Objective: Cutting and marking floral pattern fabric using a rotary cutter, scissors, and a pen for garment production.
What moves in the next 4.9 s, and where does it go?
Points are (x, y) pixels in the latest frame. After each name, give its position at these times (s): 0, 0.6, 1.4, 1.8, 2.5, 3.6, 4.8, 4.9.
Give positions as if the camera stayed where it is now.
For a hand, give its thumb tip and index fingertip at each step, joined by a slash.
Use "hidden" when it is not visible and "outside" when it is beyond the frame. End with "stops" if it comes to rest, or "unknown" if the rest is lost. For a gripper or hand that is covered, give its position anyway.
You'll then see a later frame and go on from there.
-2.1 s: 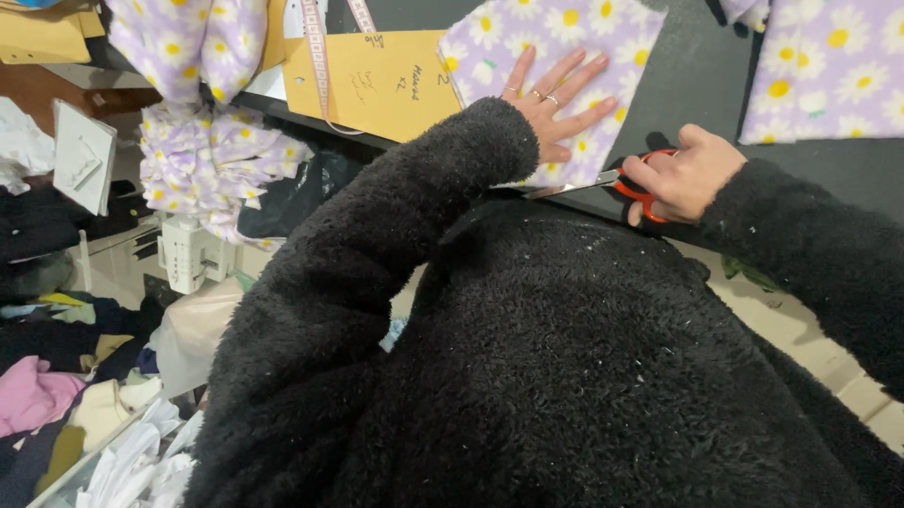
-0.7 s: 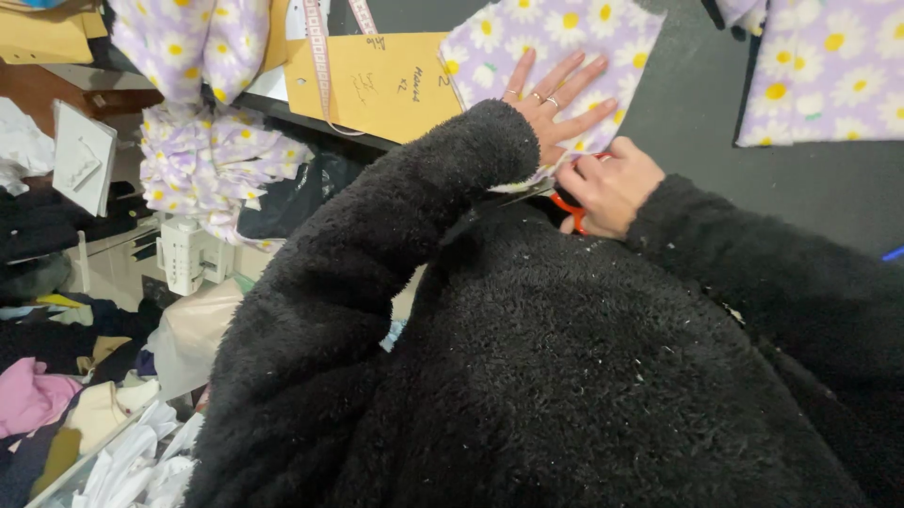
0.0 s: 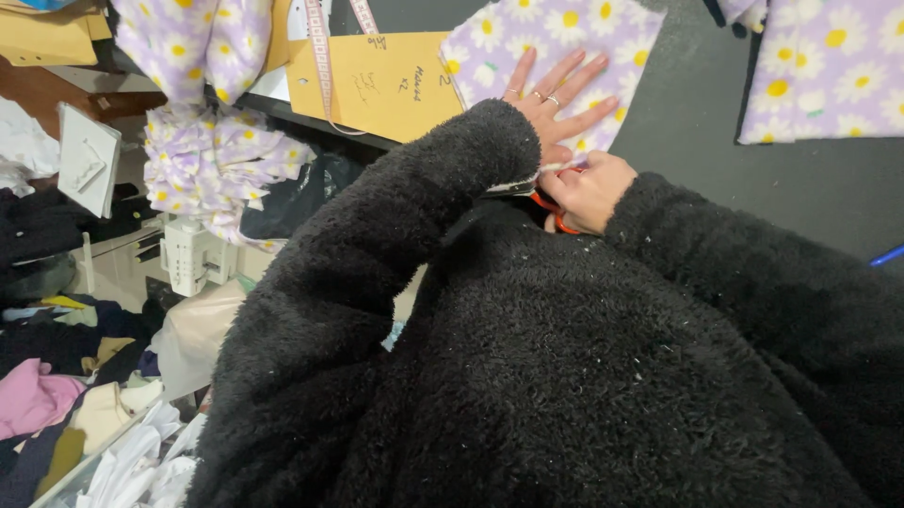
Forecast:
red-handled scissors: (540, 193) (747, 135) (753, 142) stops
small cut floral fabric piece: (554, 85) (566, 77) outside outside (646, 58) (634, 3) outside outside
large lilac daisy fabric: (831, 73) (831, 73) outside outside outside outside stops
left hand: (568, 161)/(619, 101) (518, 45)/outside outside outside (614, 119)/(611, 95) (589, 122)/(601, 59) outside outside
right hand: (556, 217)/(553, 180) (745, 177)/(770, 156) (854, 38)/outside outside outside (619, 133)/(623, 65) unknown

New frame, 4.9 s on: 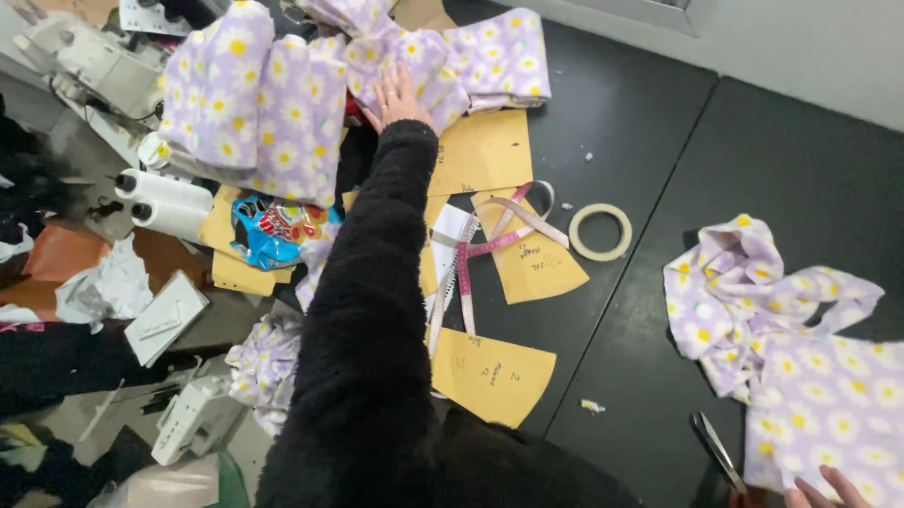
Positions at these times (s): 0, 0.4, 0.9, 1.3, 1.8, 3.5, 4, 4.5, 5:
red-handled scissors: (732, 477) (674, 436) (716, 494) (738, 501) (786, 488) hidden hidden outside outside
small cut floral fabric piece: (404, 78) (470, 151) stops
large lilac daisy fabric: (826, 402) (826, 402) outside outside (756, 303) (584, 350) (686, 411) (778, 466) (844, 404)
left hand: (415, 108)/(401, 58) (594, 251)/(602, 248) (720, 355)/(725, 301) (704, 324)/(708, 307) (597, 212)/(621, 200) (613, 356)/(615, 307) unknown
right hand: (795, 483)/(813, 476) (680, 471)/(704, 445) outside outside outside/(806, 496) unknown

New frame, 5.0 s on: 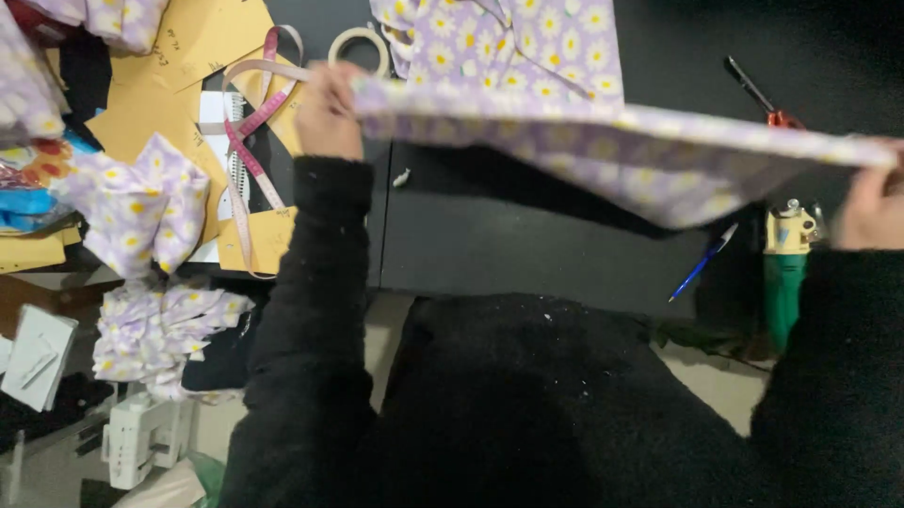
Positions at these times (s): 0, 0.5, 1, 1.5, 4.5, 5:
large lilac daisy fabric: (565, 113) (530, 128) (486, 172) (476, 152) (359, 126) (359, 126)
yellow pattern template marked DEL XL: (148, 124) (148, 124) (148, 124) (148, 124) (225, 148) (231, 128)
left hand: (346, 107)/(341, 109) (216, 207)/(207, 218) (329, 259)/(329, 253) (331, 169)/(325, 167) (277, 197)/(238, 197) (291, 180)/(277, 175)
right hand: (845, 173)/(848, 167) (787, 241)/(791, 227) (711, 262)/(712, 250) (701, 174)/(712, 165) unknown

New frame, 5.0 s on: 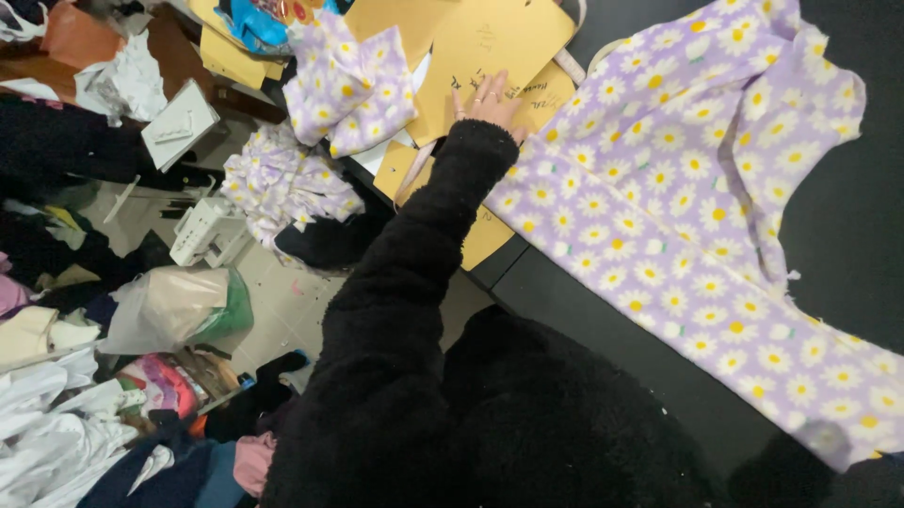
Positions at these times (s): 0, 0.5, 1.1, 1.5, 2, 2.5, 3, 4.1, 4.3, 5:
yellow pattern template marked DEL XL: (494, 49) (669, 45) (661, 278) (676, 284) (674, 289) (671, 287) (662, 289) (558, 239) (546, 246) (643, 209)
blue and white pen: hidden (880, 402) (766, 309) (777, 318) (773, 322) (771, 325) (764, 330) (647, 287) (634, 300) (709, 299)
folded floral fabric bundle: (376, 93) (376, 93) (376, 93) (376, 93) (387, 122) (388, 114) (388, 97) (503, 174) (500, 175) (531, 177)
folded floral fabric bundle: (322, 78) (322, 78) (322, 78) (302, 73) hidden hidden hidden hidden hidden hidden
left hand: (521, 136)/(510, 122) (584, 141)/(612, 126) (440, 159)/(435, 132) (291, 87)/(263, 72) (380, 164)/(379, 130) (377, 158)/(385, 126) (381, 147)/(384, 109) (480, 213)/(481, 206) (480, 211)/(482, 206) (501, 214)/(501, 198)

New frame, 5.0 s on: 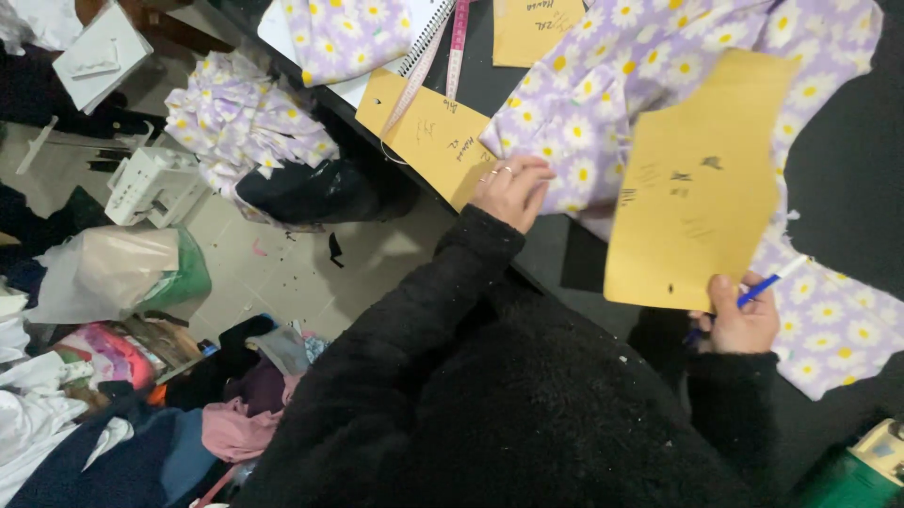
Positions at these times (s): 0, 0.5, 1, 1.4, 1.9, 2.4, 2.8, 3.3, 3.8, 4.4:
yellow pattern template marked DEL XL: (695, 190) (797, 209) (828, 258) (829, 335) (809, 445) outside outside outside hidden hidden
yellow pattern template marked ESP XL: hidden hidden outside outside (736, 260) (735, 418) (706, 488) (739, 455) (755, 295) (816, 239)
blue and white pen: (757, 289) (833, 321) (841, 378) (775, 420) outside outside outside (655, 507) (795, 424) (854, 439)
folded floral fabric bundle: (562, 148) (576, 146) (607, 162) stops
left hand: (540, 189)/(544, 171) (543, 113)/(544, 87) outside (632, 53)/(631, 47) (672, 224)/(670, 224) (726, 388)/(720, 384) (710, 443)/(710, 440) (736, 397)/(742, 395) (702, 317)/(701, 301) (804, 311)/(807, 300)
right hand: (719, 278)/(731, 272) (804, 298)/(811, 297) (818, 348)/(810, 334) (848, 395)/(823, 389) (734, 494)/(737, 495) outside outside (653, 492)/(639, 471) (775, 413)/(776, 403) (839, 428)/(829, 421)

